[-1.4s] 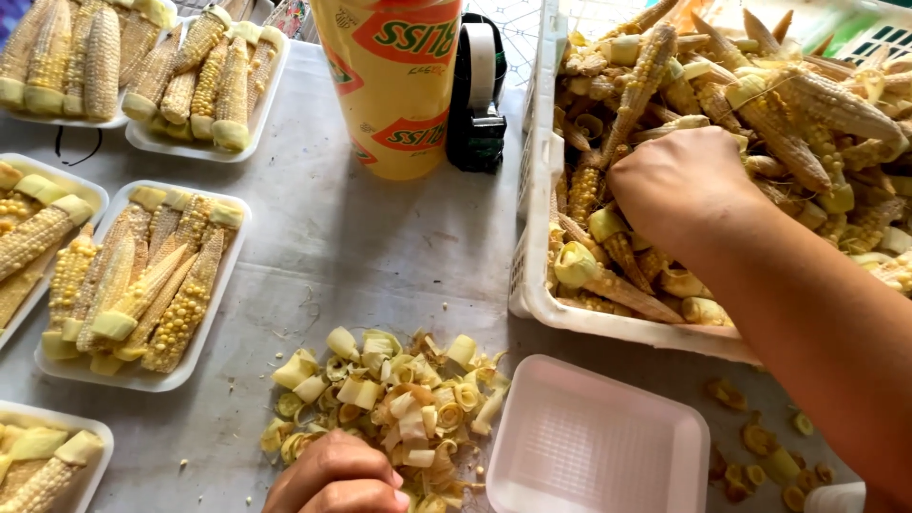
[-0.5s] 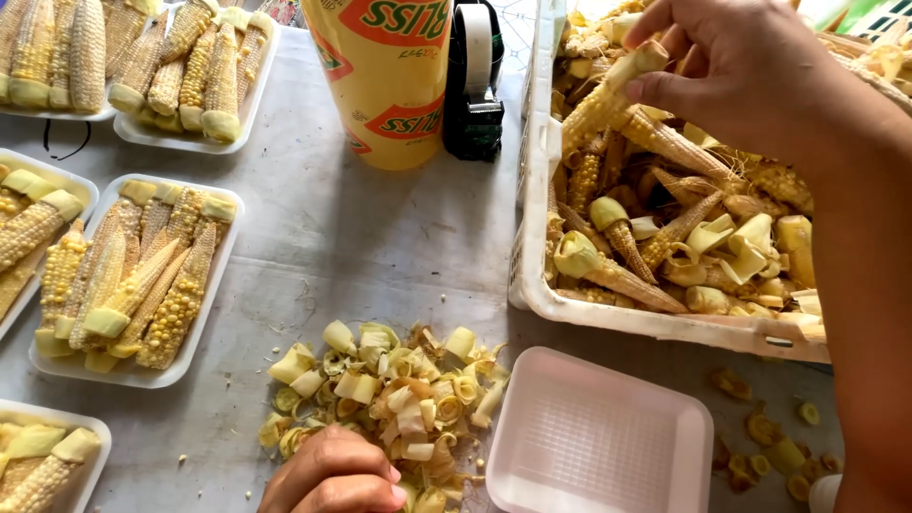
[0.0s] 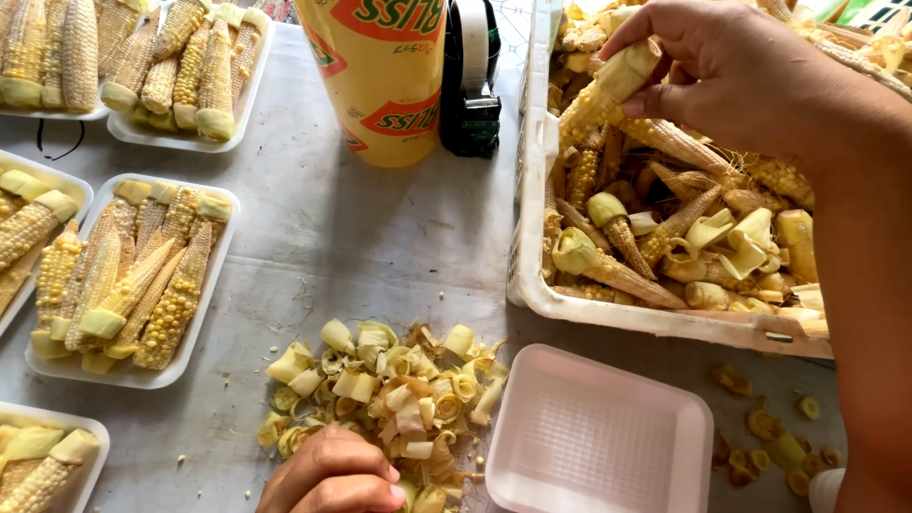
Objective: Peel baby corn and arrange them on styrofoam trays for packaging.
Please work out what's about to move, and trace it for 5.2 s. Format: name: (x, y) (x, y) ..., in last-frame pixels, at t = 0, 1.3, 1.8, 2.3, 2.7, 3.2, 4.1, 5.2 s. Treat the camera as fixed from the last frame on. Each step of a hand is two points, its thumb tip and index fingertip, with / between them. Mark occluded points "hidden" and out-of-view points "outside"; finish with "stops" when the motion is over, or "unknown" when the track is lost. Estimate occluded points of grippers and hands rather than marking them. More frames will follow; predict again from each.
baby corn cob with husk: (606, 94) hidden (321, 501) (360, 413) (344, 432) (295, 405) (204, 445) (369, 486)
green and clear utility knife: hidden outside outside outside outside outside (372, 491) (395, 512)
left hand: (401, 497)/(401, 492) outside outside/(372, 450) (374, 461)/(366, 394) (365, 475)/(355, 408) (325, 439)/(299, 379) (245, 470)/(235, 426) (369, 511)/(381, 463)

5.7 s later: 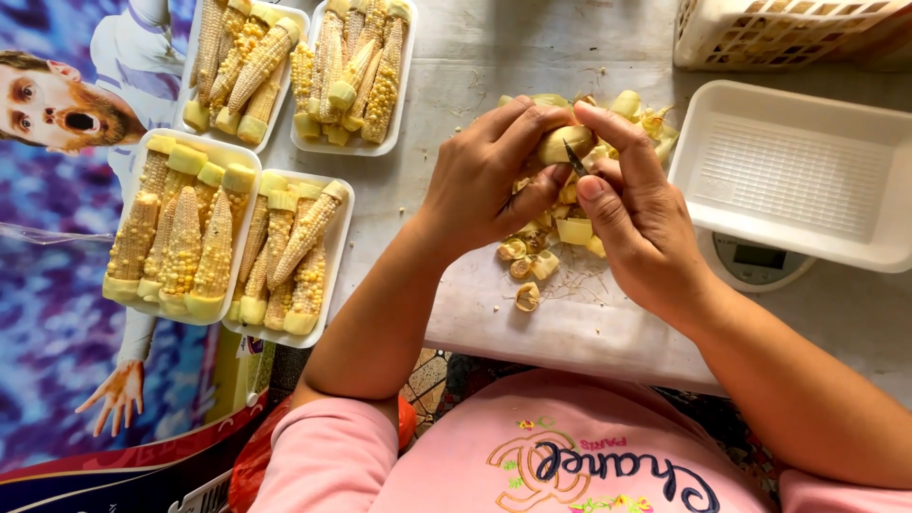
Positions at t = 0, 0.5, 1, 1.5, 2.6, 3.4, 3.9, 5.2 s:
baby corn cob with husk: (559, 145) (566, 152) (573, 155) (567, 154) (562, 170) (559, 173) (566, 179) (550, 182)
green and clear utility knife: (580, 168) (588, 163) (592, 152) (585, 155) (596, 195) (609, 203) (620, 201) (613, 196)
left hand: (557, 165)/(569, 117) (568, 170)/(570, 118) (585, 175)/(574, 122) (570, 171)/(576, 122) (566, 197)/(581, 139) (563, 196)/(582, 147) (568, 199)/(595, 165) (547, 193)/(581, 176)
right hand: (588, 178)/(580, 113) (589, 176)/(583, 132) (591, 166)/(597, 144) (585, 173)/(591, 133) (586, 203)/(599, 154) (585, 208)/(588, 152) (586, 205)/(596, 170) (574, 203)/(564, 163)

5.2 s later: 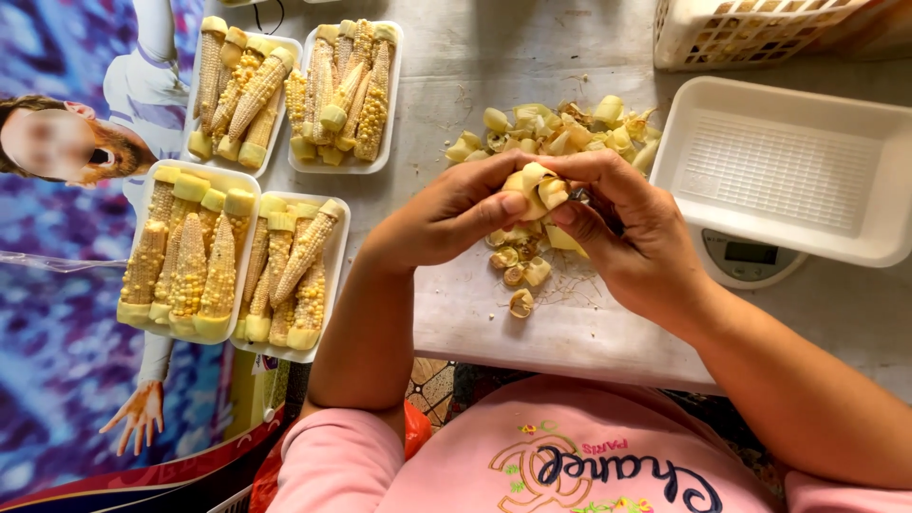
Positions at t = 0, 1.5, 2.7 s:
baby corn cob with husk: (526, 191) (513, 156) (556, 183)
green and clear utility knife: (587, 201) hidden (582, 240)
left hand: (521, 202)/(557, 182) (554, 187)/(520, 127) (571, 187)/(574, 140)
right hand: (552, 210)/(540, 172) (552, 199)/(557, 178) (565, 182)/(572, 184)

